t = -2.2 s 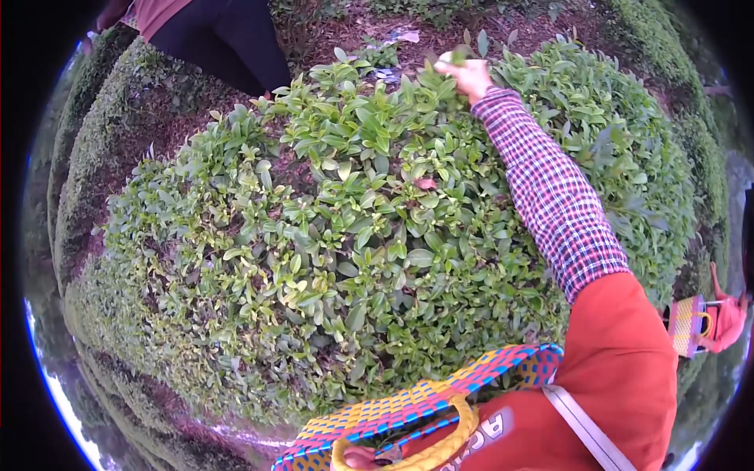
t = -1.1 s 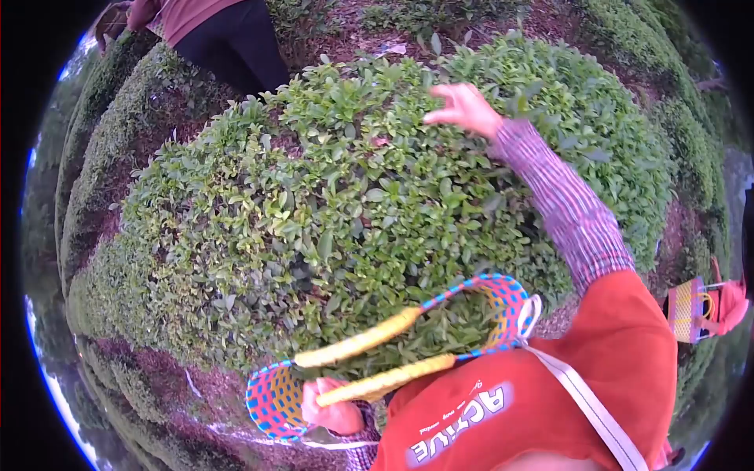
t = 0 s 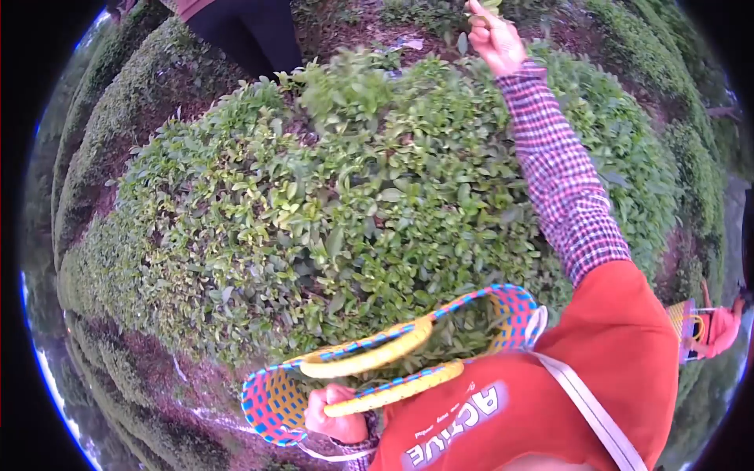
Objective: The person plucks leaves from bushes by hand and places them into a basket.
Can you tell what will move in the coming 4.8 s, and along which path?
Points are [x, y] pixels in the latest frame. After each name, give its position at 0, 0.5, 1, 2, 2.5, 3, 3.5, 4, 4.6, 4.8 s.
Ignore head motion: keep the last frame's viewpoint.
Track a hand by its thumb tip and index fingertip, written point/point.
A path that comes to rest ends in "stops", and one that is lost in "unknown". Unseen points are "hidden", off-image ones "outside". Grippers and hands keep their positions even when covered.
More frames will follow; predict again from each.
colorful woven basket with yellow handles: [391, 359] [404, 371] [373, 359] [367, 359] [388, 376] [390, 372] [372, 359] [375, 368] [414, 409] [412, 421]
green tea sprig: hidden hidden hidden [381, 89] [521, 82] hidden hidden hidden hidden hidden
green tea sprig: hidden hidden hidden hidden hidden hidden [354, 95] [468, 136] [486, 338] [471, 370]
left hand: [328, 387]/[340, 399] [331, 398]/[347, 410] [328, 382]/[336, 383] [330, 380]/[338, 394] [319, 407]/[337, 424] [329, 407]/[345, 424] [300, 394]/[325, 381] [304, 390]/[320, 407] [421, 403]/[420, 371] [455, 394]/[451, 385]
right hand: [477, 5]/[470, 4] [456, 172]/[451, 159] [407, 73]/[405, 74] [387, 89]/[392, 90] [502, 117]/[495, 114] [398, 111]/[408, 76] [360, 94]/[368, 97] [472, 143]/[471, 162] [491, 333]/[478, 345] [476, 371]/[468, 378]

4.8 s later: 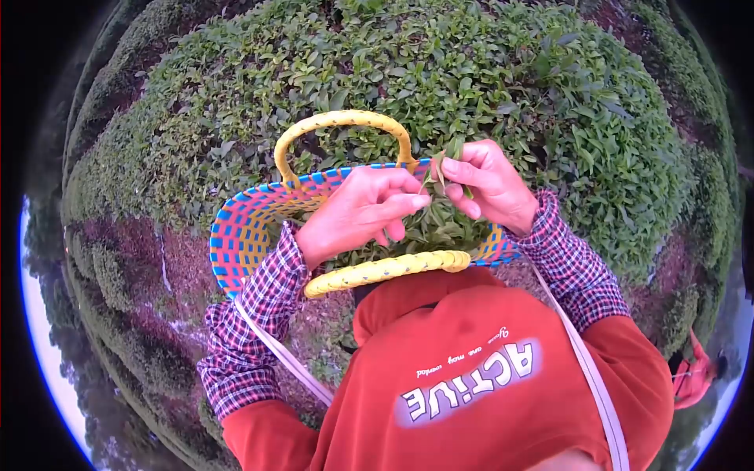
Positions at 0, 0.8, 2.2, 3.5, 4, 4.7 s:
colorful woven basket with yellow handles: [365, 233] [374, 235] [349, 221] [342, 211] [330, 199] [345, 199]
green tea sprig: [443, 167] [393, 216] hidden hidden hidden hidden
left hand: [420, 194]/[420, 200] [377, 221]/[367, 229] [270, 331]/[281, 334] [293, 240]/[290, 236] [298, 221]/[294, 220] [299, 218]/[299, 219]
right hand: [448, 158]/[439, 178] [445, 189]/[436, 176] [408, 67]/[417, 64] [427, 135]/[420, 124] [318, 72]/[323, 70] [413, 49]/[415, 39]

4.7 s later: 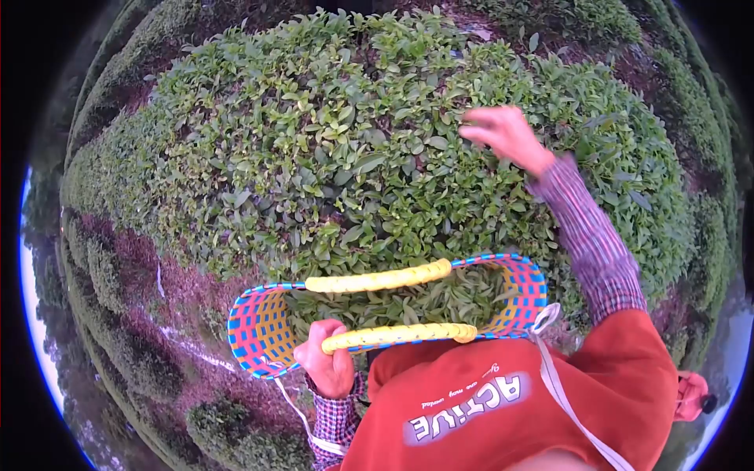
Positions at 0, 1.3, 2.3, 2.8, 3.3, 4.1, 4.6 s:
colorful woven basket with yellow handles: [386, 310] [364, 284] [372, 301] [342, 280] [354, 285] [346, 284] [346, 276]
green tea sprig: hidden hidden hidden [379, 47] outside hidden hidden
left hand: [339, 325]/[339, 326] [334, 294]/[332, 294] [332, 307]/[332, 308] [321, 292]/[317, 294] [314, 285]/[315, 278] [309, 295]/[310, 295] [310, 286]/[307, 287]
right hand: [464, 132]/[464, 115] [405, 42]/[409, 43] [431, 70]/[444, 41] [379, 52]/[390, 45] outside [410, 45]/[403, 11] [396, 19]/[400, 24]

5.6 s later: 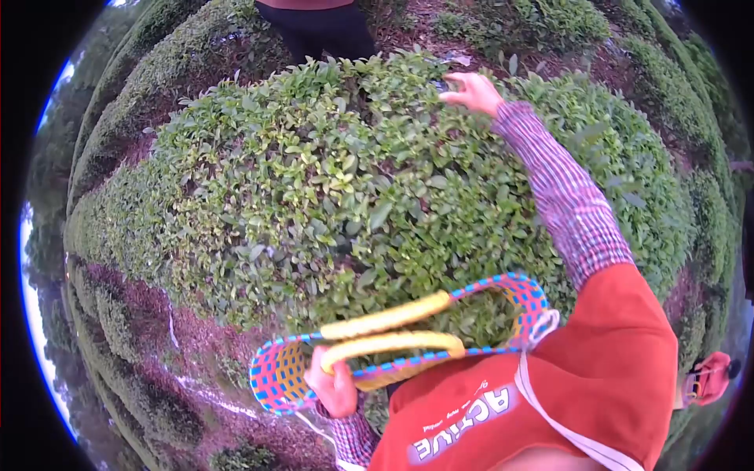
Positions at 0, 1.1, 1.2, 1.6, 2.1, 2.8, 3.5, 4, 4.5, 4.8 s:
colorful woven basket with yellow handles: [398, 339] [368, 316] [367, 314] [383, 319] [402, 372] [468, 452] [518, 427] [517, 415] [517, 405] [506, 409]
left hand: [336, 351]/[341, 359] [334, 327]/[332, 328] [332, 324]/[331, 326] [341, 332]/[337, 324] [376, 373]/[369, 374] [437, 455]/[401, 451] [475, 466]/[468, 470] unknown
right hand: [441, 98]/[447, 74] [375, 76]/[381, 74] [369, 79]/[377, 78] [407, 27]/[404, 29] [506, 336]/[500, 318] unknown

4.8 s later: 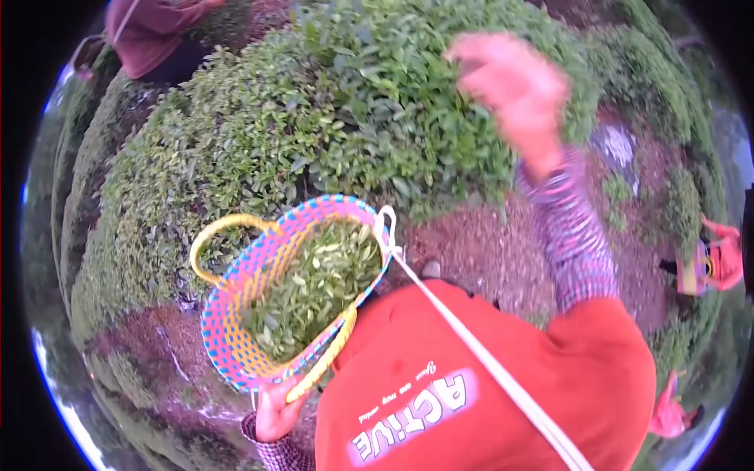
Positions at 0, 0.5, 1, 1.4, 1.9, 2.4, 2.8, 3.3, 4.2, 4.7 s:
colorful woven basket with yellow handles: [299, 292] [318, 329] [337, 260] [372, 236] [405, 234] [391, 239] [405, 246] [419, 259] [420, 246] [419, 245]
small green tea shoot: hidden hidden hidden hidden [444, 136] [485, 138] hidden hidden hidden hidden
left hand: [307, 391]/[308, 382] [372, 412]/[372, 398] [333, 372]/[344, 352] [368, 355]/[383, 337] [425, 335]/[429, 319] [374, 266]/[384, 279] [411, 349]/[406, 326] [431, 351]/[426, 326] [419, 325]/[412, 306] [418, 327]/[412, 308]
right hand: [464, 83]/[461, 61] [382, 174]/[376, 165] [410, 235]/[405, 215] [452, 160]/[464, 128] [444, 141]/[447, 129] [485, 141]/[479, 138] [477, 221]/[477, 187] [461, 149]/[477, 125] [499, 182]/[508, 155] [488, 156]/[485, 155]

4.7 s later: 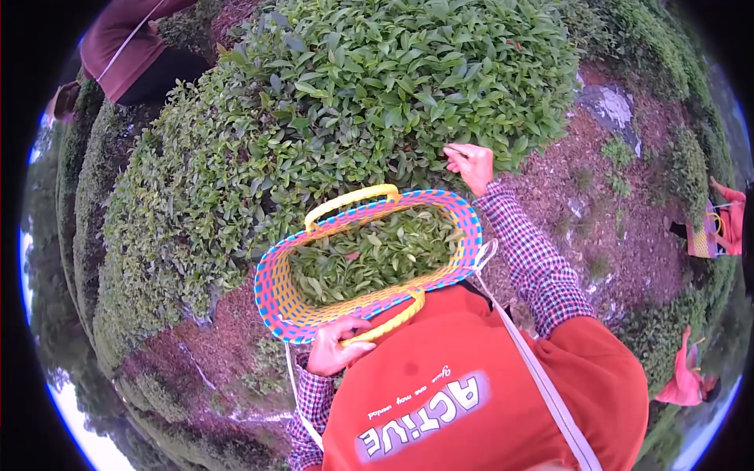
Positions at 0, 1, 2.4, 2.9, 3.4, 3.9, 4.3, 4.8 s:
colorful woven basket with yellow handles: [369, 264] [374, 261] [379, 265] [380, 265] [385, 263] [389, 262] stops
left hand: [372, 345]/[366, 326] [368, 345]/[368, 330] [369, 355]/[368, 349] [371, 355]/[367, 351] [379, 351]/[375, 345] [382, 348]/[378, 343] [383, 344]/[376, 339] [385, 342]/[378, 335]
right hand: [448, 149]/[446, 147] [437, 162]/[433, 166] [478, 209]/[492, 189] [460, 178]/[461, 174] [469, 225]/[466, 211] [476, 180]/[471, 181] [471, 185]/[478, 156] [481, 185]/[475, 190]

